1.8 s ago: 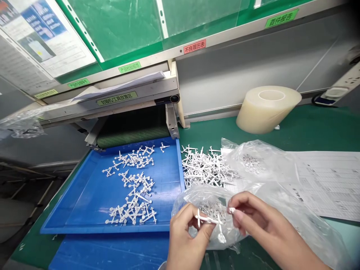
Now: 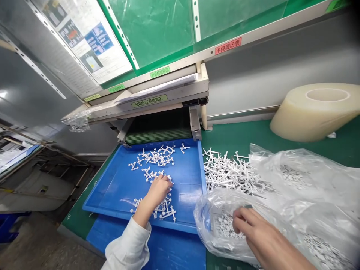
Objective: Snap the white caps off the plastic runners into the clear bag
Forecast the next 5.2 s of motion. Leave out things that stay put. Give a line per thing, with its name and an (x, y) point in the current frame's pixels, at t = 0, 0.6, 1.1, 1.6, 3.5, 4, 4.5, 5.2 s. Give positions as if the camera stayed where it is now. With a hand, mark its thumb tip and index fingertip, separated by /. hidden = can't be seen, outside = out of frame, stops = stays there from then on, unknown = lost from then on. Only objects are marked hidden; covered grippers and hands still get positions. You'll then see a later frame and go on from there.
white plastic runner with caps: (168, 181) (192, 196) (252, 262) (265, 268) (251, 243) (246, 247) (231, 231) (236, 241)
left hand: (172, 187)/(171, 187) (189, 189)/(190, 187) (255, 251)/(249, 235) outside (260, 246)/(260, 245) (246, 242)/(254, 241) (239, 229)/(229, 229) (249, 242)/(233, 242)

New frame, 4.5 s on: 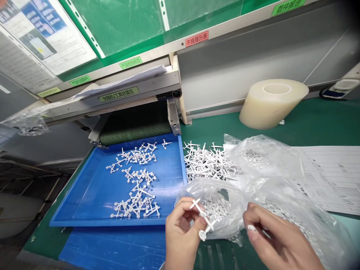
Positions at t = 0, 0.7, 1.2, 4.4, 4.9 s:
white plastic runner with caps: (202, 215) (206, 224) (212, 232) hidden hidden
white plastic runner with caps: hidden hidden hidden (147, 178) (227, 243)
left hand: (209, 212)/(201, 214) (216, 222)/(204, 225) (224, 230)/(214, 233) (147, 182)/(153, 185) (229, 246)/(235, 239)
right hand: (245, 223)/(255, 244) (218, 198)/(210, 206) (216, 218)/(222, 226) unknown

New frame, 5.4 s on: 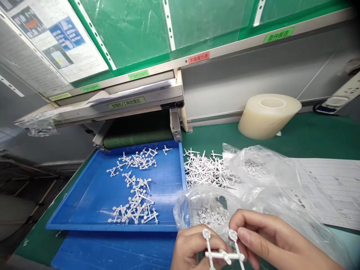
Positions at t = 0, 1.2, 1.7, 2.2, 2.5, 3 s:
white plastic runner with caps: (224, 256) (212, 231) (217, 238) (206, 230) (195, 227) (198, 231)
left hand: (228, 260)/(238, 263) (210, 227)/(217, 237) (212, 232)/(219, 231) (201, 224)/(206, 225) (194, 222)/(197, 226) (201, 228)/(203, 233)
right hand: (233, 228)/(236, 250) (225, 234)/(224, 249) (221, 229)/(231, 258) (225, 228)/(228, 241) (216, 207)/(214, 222) (207, 206)/(204, 220)

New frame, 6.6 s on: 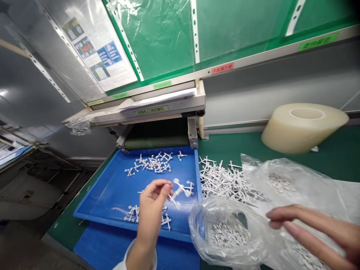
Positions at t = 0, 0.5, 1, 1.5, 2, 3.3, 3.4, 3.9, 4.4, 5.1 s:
white plastic runner with caps: (177, 192) (231, 236) (236, 247) (238, 252) (236, 242) (216, 231) (215, 229) (228, 246) (222, 234) (229, 214)
left hand: (167, 183)/(170, 185) (204, 207)/(217, 210) (242, 250)/(237, 245) (242, 252)/(240, 249) (239, 245)/(236, 245) (210, 228)/(218, 228) (212, 227)/(216, 227) (219, 239)/(229, 238) (221, 234)/(221, 237) (217, 218)/(230, 216)
right hand: (281, 219)/(268, 221) (240, 225)/(243, 238) (253, 233)/(249, 250) (253, 232)/(249, 253) (251, 243)/(249, 245) (250, 246)/(240, 244) (242, 234)/(233, 237) (230, 225)/(239, 244) (245, 226)/(241, 237) (245, 238)/(253, 257)

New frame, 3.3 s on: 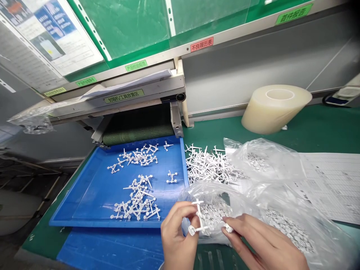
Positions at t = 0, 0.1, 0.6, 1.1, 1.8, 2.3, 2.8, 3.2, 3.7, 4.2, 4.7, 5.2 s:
white plastic runner with caps: (199, 217) (198, 215) (210, 229) (205, 218) (212, 198) (207, 149) hidden hidden hidden hidden hidden hidden
white plastic runner with caps: (172, 178) (172, 178) (172, 178) (172, 178) (172, 178) (172, 178) (172, 178) (173, 177) (184, 197) (248, 247) (236, 246) (239, 250)
left hand: (194, 215)/(201, 214) (196, 213)/(200, 213) (203, 223)/(212, 221) (205, 218)/(205, 221) (201, 204)/(213, 200) (203, 160)/(207, 155) unknown
right hand: (230, 226)/(222, 226) (224, 215)/(216, 219) (212, 210)/(220, 225) (226, 207)/(223, 218) (226, 219)/(234, 233) unknown

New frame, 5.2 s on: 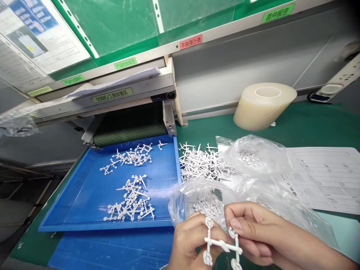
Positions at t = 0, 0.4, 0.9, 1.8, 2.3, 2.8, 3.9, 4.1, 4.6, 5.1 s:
white plastic runner with caps: (223, 245) (211, 224) (211, 223) (205, 213) (219, 237) (217, 221) (197, 183) hidden hidden hidden
left hand: (226, 241)/(240, 252) (216, 223)/(224, 232) (216, 222)/(224, 220) (200, 213)/(207, 212) (212, 225)/(223, 228) (204, 219)/(213, 221) (190, 193)/(199, 182) (187, 167)/(195, 162) (145, 171)/(145, 166) (135, 170)/(135, 170)
right hand: (223, 219)/(240, 235) (228, 221)/(226, 233) (219, 224)/(232, 252) (242, 163)/(239, 166) (219, 219)/(226, 228) (227, 216)/(225, 223) (212, 218)/(227, 238) (219, 215)/(221, 230) (222, 206)/(212, 213) unknown

